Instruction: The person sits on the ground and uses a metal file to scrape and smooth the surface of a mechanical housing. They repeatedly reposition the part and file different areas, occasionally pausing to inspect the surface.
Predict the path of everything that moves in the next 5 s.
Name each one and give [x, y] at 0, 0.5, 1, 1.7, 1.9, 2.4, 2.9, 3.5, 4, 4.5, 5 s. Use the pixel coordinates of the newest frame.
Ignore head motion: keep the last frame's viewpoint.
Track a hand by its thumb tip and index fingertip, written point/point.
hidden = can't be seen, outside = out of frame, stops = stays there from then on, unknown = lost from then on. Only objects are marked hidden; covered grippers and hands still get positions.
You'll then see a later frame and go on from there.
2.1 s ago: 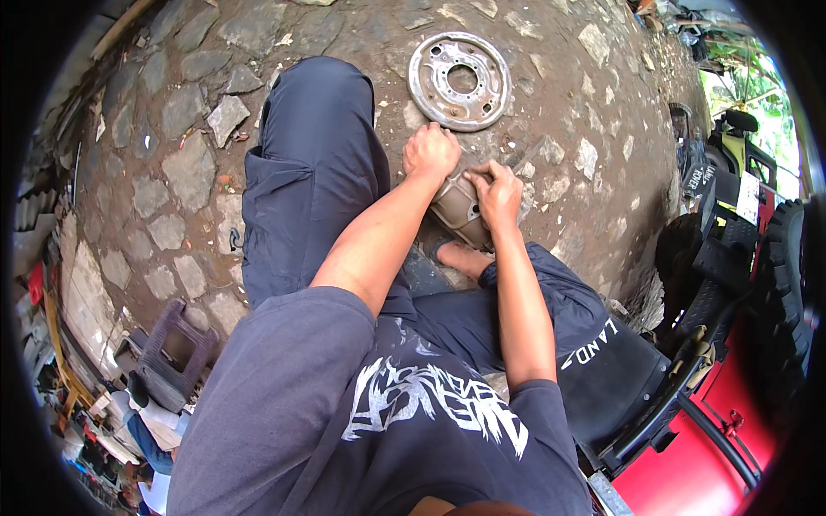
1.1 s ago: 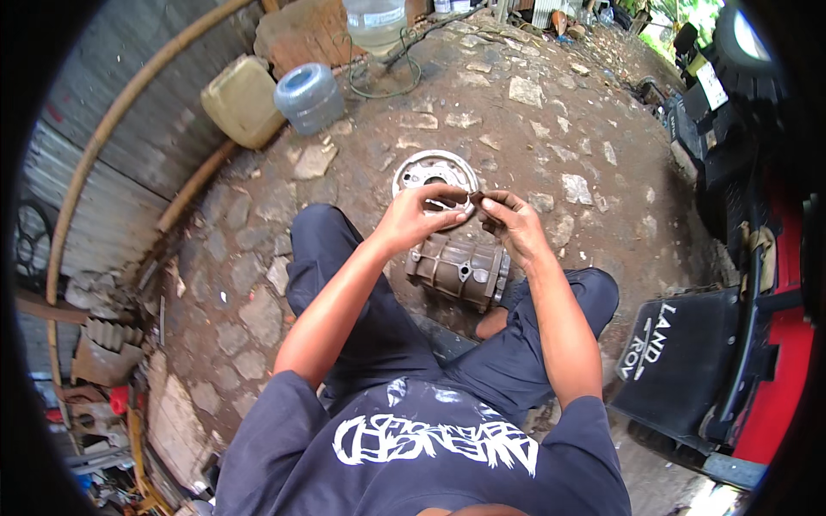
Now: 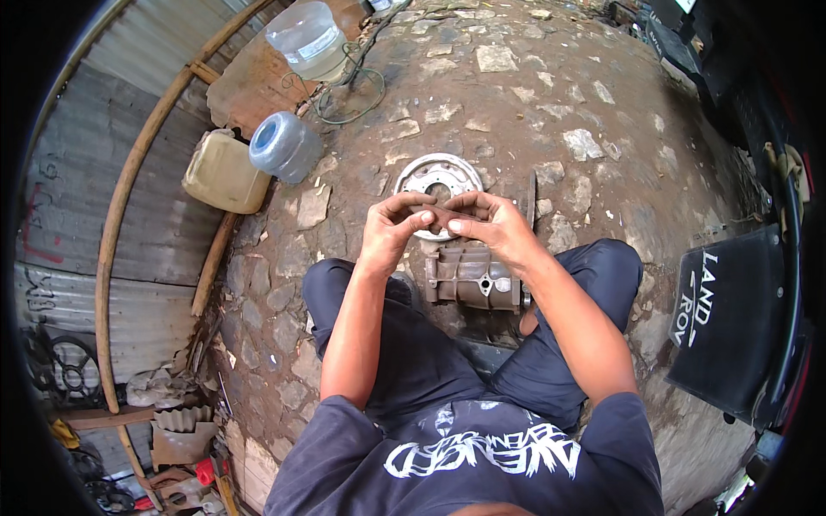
small brown sandpaper piece: [441, 218] [432, 206] [428, 207] [427, 219] [439, 237] [448, 253] [451, 250] [451, 248] hidden hidden hidden
left hand: [429, 215]/[430, 200] [430, 216]/[424, 197] [423, 211]/[425, 202] [422, 206]/[420, 207] [442, 240]/[439, 234] [448, 256]/[445, 251] [453, 260]/[451, 253] [459, 255]/[451, 250] [455, 260]/[451, 255] stops
right hand: [452, 225]/[448, 207] [443, 209]/[444, 200] [437, 216]/[440, 205] [445, 238]/[448, 225] [470, 265]/[482, 255] stops

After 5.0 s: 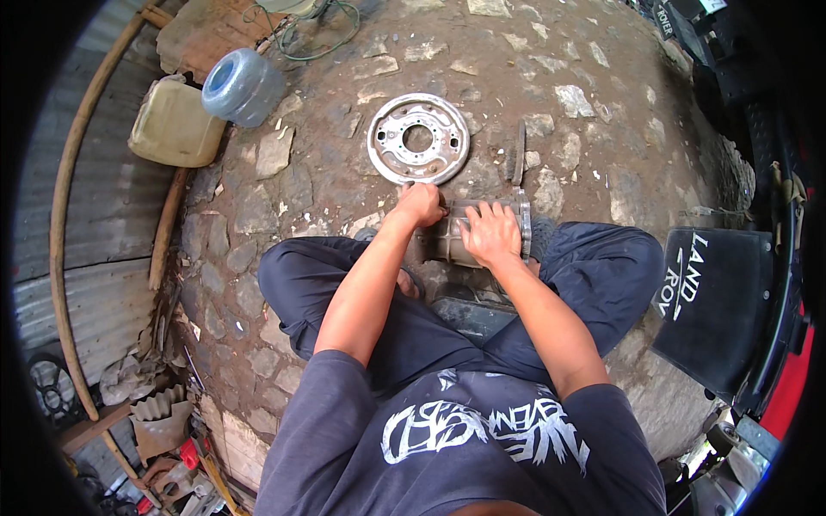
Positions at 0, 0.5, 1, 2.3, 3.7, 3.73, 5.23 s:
left hand: [443, 212]/[439, 207] [440, 212]/[439, 206] [443, 213]/[440, 207] [438, 204]/[436, 199] [434, 198]/[428, 200] [432, 197]/[427, 199] [388, 226]/[382, 205]
right hand: [463, 224]/[473, 215] [462, 224]/[473, 216] [463, 224]/[473, 215] [464, 224]/[473, 215] [464, 226]/[473, 216] [463, 227]/[472, 217] [433, 226]/[427, 197]

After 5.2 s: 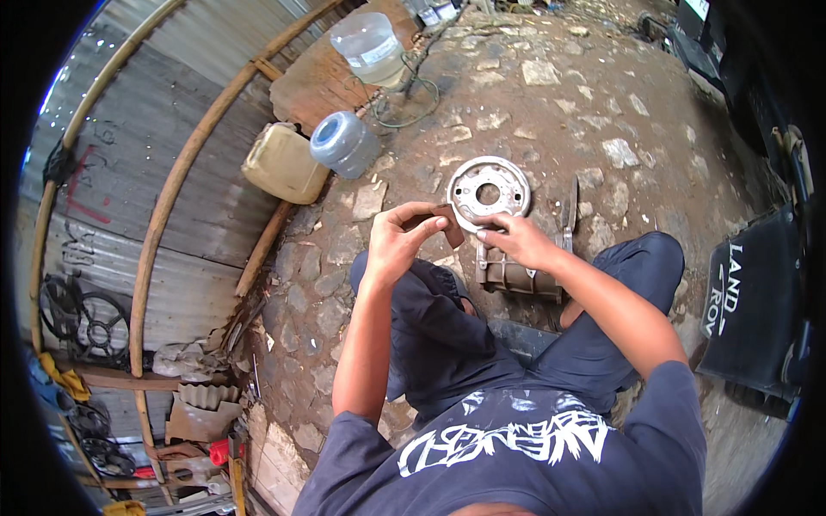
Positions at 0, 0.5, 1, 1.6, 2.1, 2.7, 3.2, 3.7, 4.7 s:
small brown sandpaper piece: [449, 224] [502, 187] [503, 163] [508, 169] [514, 170] [516, 175] [517, 184] [510, 184] [514, 178]
left hand: [443, 222]/[441, 212] [492, 179]/[489, 171] [508, 151]/[500, 142] [502, 158]/[497, 151] [506, 163]/[503, 156] [511, 169]/[504, 162] [517, 179]/[514, 173] [509, 166]/[504, 167] [505, 160]/[505, 153]
right hand: [482, 240]/[480, 223] [504, 189]/[507, 174] [503, 164]/[512, 148] [507, 167]/[511, 158] [524, 155]/[522, 153] [509, 180]/[511, 176] [513, 185]/[509, 187] [512, 178]/[507, 172] [517, 172]/[516, 168]

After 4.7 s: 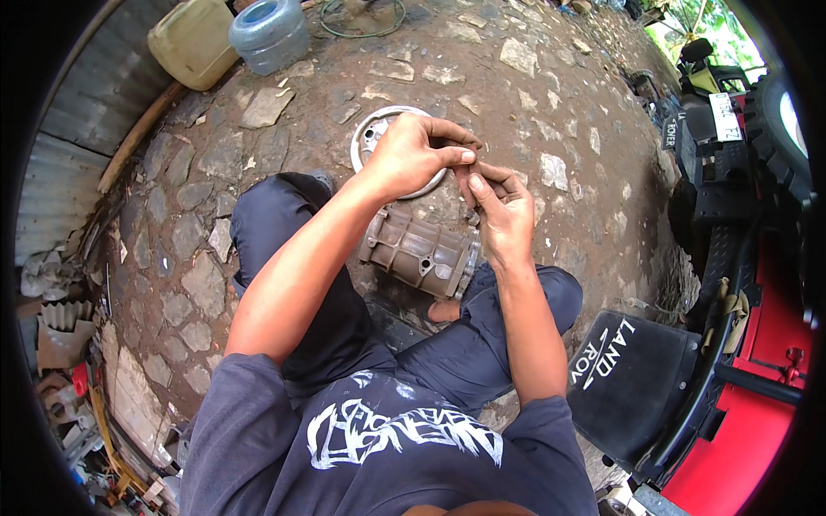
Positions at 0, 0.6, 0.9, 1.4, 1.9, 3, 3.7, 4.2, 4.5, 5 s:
small brown sandpaper piece: [467, 179] [472, 184] [473, 187] [470, 176] [482, 190] [442, 188] hidden hidden hidden hidden
left hand: [470, 155]/[472, 144] [473, 160]/[471, 152] [473, 164]/[471, 156] [468, 175]/[467, 154] [471, 180]/[473, 159] [435, 194]/[442, 162] [385, 198]/[370, 204] [379, 209]/[377, 224] stops
right hand: [476, 175]/[474, 167] [484, 181]/[481, 168] [481, 182]/[481, 170] [469, 190]/[481, 180] [480, 191]/[496, 182] [443, 199]/[444, 186] [423, 228]/[427, 220] [425, 230]/[426, 222] [431, 233]/[434, 225] [434, 235]/[436, 227]

